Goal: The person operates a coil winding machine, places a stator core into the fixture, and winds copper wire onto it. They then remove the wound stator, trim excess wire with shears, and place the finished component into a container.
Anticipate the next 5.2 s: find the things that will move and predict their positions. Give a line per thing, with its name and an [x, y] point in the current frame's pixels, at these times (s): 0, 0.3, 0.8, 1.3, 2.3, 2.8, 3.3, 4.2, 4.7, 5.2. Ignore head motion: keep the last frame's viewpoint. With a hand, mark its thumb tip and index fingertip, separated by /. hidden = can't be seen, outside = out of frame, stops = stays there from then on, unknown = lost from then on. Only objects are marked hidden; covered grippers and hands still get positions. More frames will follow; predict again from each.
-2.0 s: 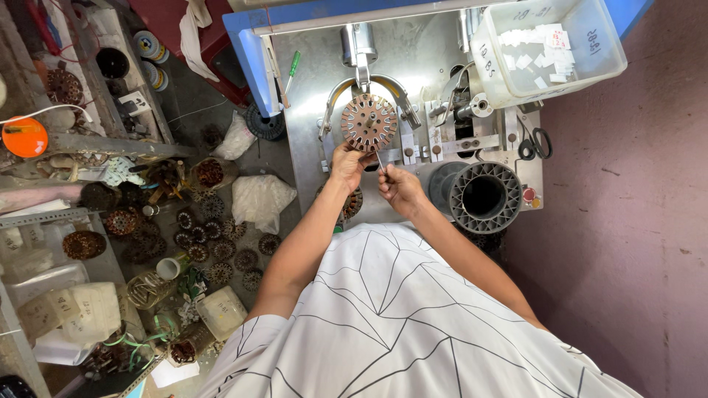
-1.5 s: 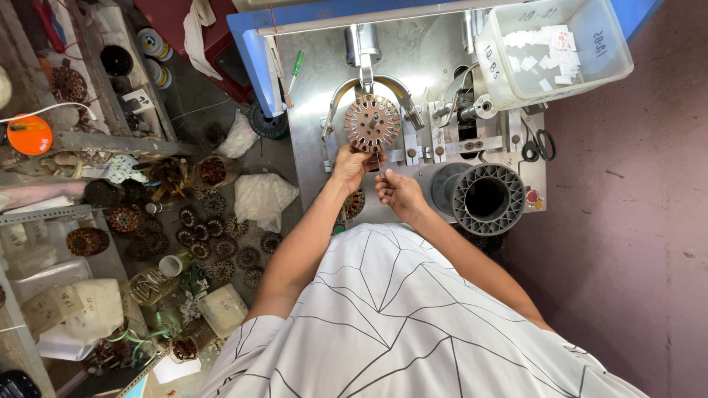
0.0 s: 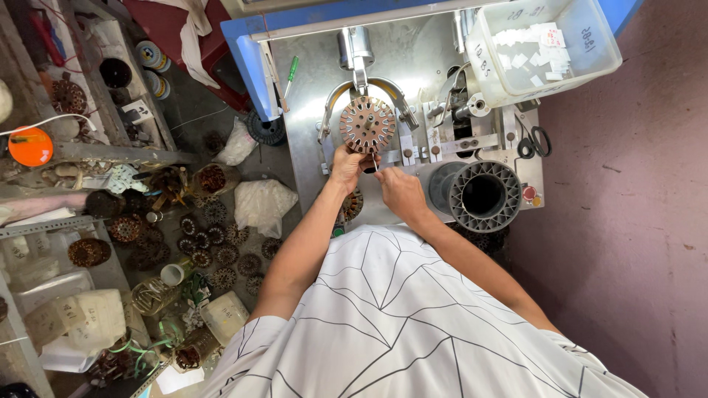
metal hex key: [375, 164] [373, 165] [375, 165] [371, 164] [376, 163] [387, 190] stops
left hand: [370, 149]/[373, 145] [368, 148]/[373, 148] [368, 147]/[368, 141] [364, 146]/[366, 142] [370, 148]/[369, 142] [386, 145]/[335, 110] [384, 144]/[336, 109] [386, 143]/[338, 107] [386, 143]/[337, 107] [375, 151]/[337, 119]
right hand: [378, 176]/[384, 178] [376, 176]/[382, 183] [382, 169]/[377, 176] [374, 171]/[373, 181] [375, 169]/[382, 172] [401, 200]/[413, 198] [366, 138]/[374, 119] [363, 128]/[370, 105] [364, 130]/[372, 106] [372, 189]/[364, 168]

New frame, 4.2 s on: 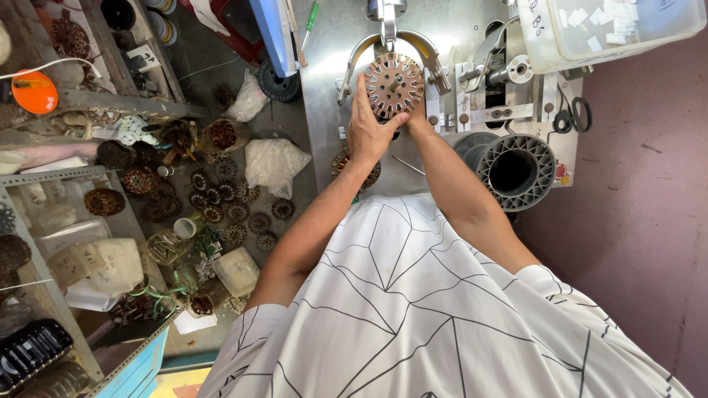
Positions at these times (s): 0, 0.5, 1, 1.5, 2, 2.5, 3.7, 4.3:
copper-wound stator with shaft: [355, 169] [355, 169] [355, 169] [356, 167] [428, 180] [521, 160] [519, 169] [519, 169]
left hand: [407, 117]/[357, 73] [407, 117]/[355, 73] [395, 125]/[355, 86] [343, 182]/[334, 182] [357, 184]/[332, 156] [353, 194]/[345, 179] [352, 181]/[342, 156] [412, 103]/[385, 60]
right hand: [382, 96]/[391, 71] [382, 99]/[393, 72] [387, 166]/[381, 143] [366, 187]/[354, 176] [449, 190]/[454, 183] [535, 163]/[542, 163] [406, 157]/[407, 146] [393, 92]/[397, 79]

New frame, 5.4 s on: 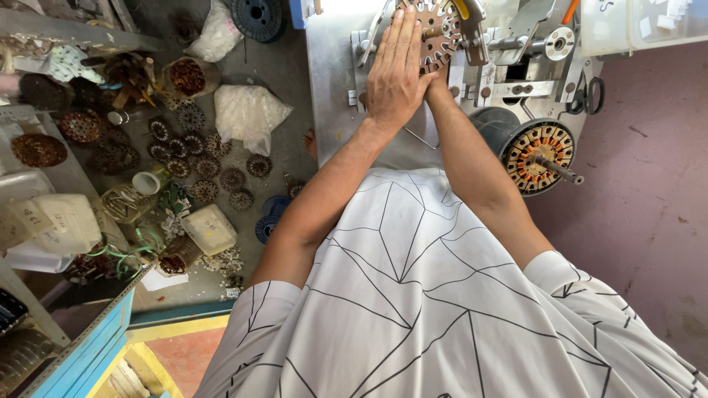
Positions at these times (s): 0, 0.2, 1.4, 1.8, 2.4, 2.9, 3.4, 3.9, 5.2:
left hand: [437, 73]/[417, 22] [437, 74]/[416, 21] [434, 52]/[414, 5] [417, 11]/[416, 13] [399, 123]/[396, 122] outside [401, 140]/[397, 139] [352, 168]/[348, 155] [346, 163]/[342, 155]
right hand: [406, 51]/[412, 31] [407, 52]/[413, 32] [406, 65]/[423, 38] [403, 124]/[406, 110] [431, 84]/[421, 76] [446, 126]/[441, 121] [426, 85]/[416, 69] [428, 131]/[419, 122] [441, 130]/[436, 126]

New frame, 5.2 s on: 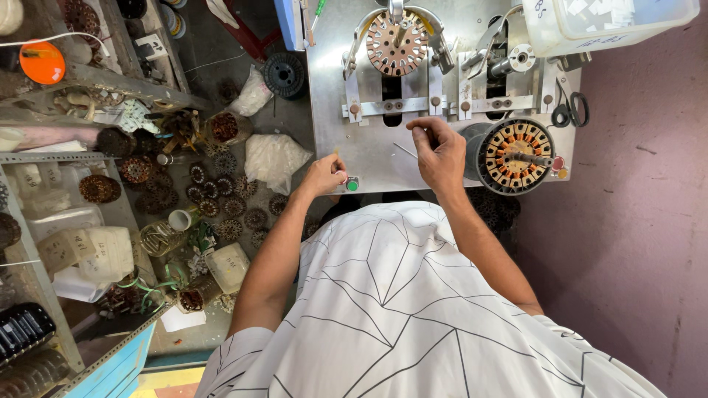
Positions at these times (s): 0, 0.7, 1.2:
right hand: [416, 129]/[412, 126] [406, 136]/[402, 133] [399, 142]/[399, 141]

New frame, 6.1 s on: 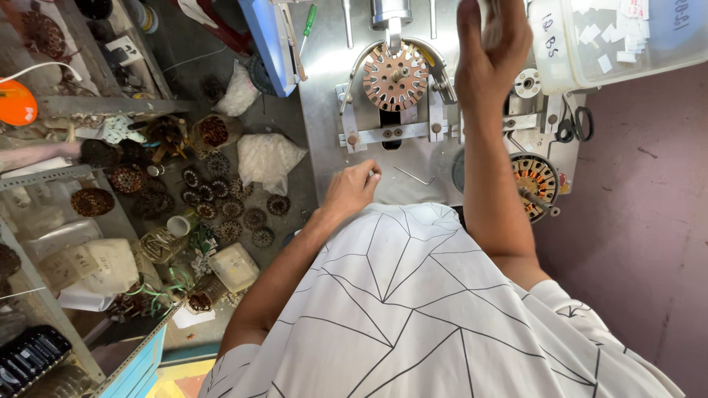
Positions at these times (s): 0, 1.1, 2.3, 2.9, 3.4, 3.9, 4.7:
left hand: [377, 177]/[375, 175] [360, 211]/[353, 199] [337, 222]/[346, 199] [367, 243]/[381, 231] [375, 237]/[376, 227] [391, 240]/[395, 240] [381, 210]/[375, 226]
right hand: [466, 9]/outside [421, 212]/[419, 200] [410, 213]/[408, 199] [407, 216]/[407, 204] [401, 223]/[402, 211] [391, 235]/[392, 222] [411, 214]/[406, 194]

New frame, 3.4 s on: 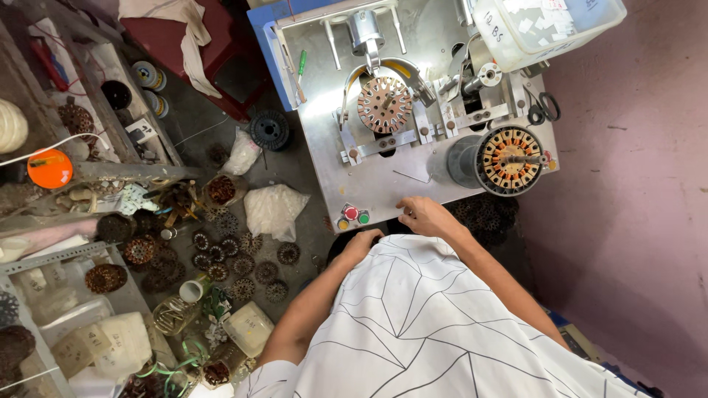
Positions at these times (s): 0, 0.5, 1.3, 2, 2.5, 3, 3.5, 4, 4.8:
left hand: [383, 246]/[382, 238] [398, 246]/[402, 246] [381, 212]/[380, 230] [352, 183]/[342, 180] [356, 190]/[345, 184] stops
right hand: [402, 218]/[401, 208] [395, 229]/[393, 219] [405, 192]/[397, 177] outside outside outside outside outside outside

